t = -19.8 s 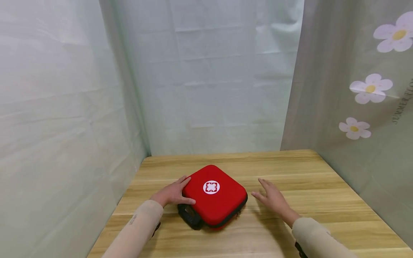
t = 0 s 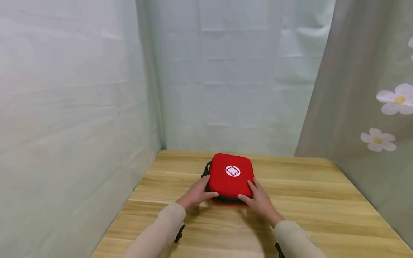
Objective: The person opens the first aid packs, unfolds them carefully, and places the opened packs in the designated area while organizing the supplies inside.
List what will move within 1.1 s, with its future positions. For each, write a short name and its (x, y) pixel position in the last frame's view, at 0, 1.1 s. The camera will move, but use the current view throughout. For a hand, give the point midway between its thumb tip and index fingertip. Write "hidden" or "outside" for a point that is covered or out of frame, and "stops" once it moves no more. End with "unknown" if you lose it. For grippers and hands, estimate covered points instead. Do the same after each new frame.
red first aid case: (230, 178) (244, 178)
left hand: (210, 184) (229, 153)
right hand: (236, 188) (253, 160)

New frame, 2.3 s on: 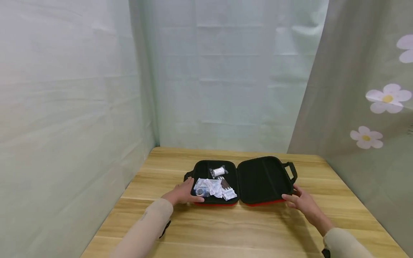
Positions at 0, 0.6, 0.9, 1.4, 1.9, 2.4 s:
right hand: (281, 191) (282, 203) (282, 203) (290, 196) (272, 173) (232, 165)

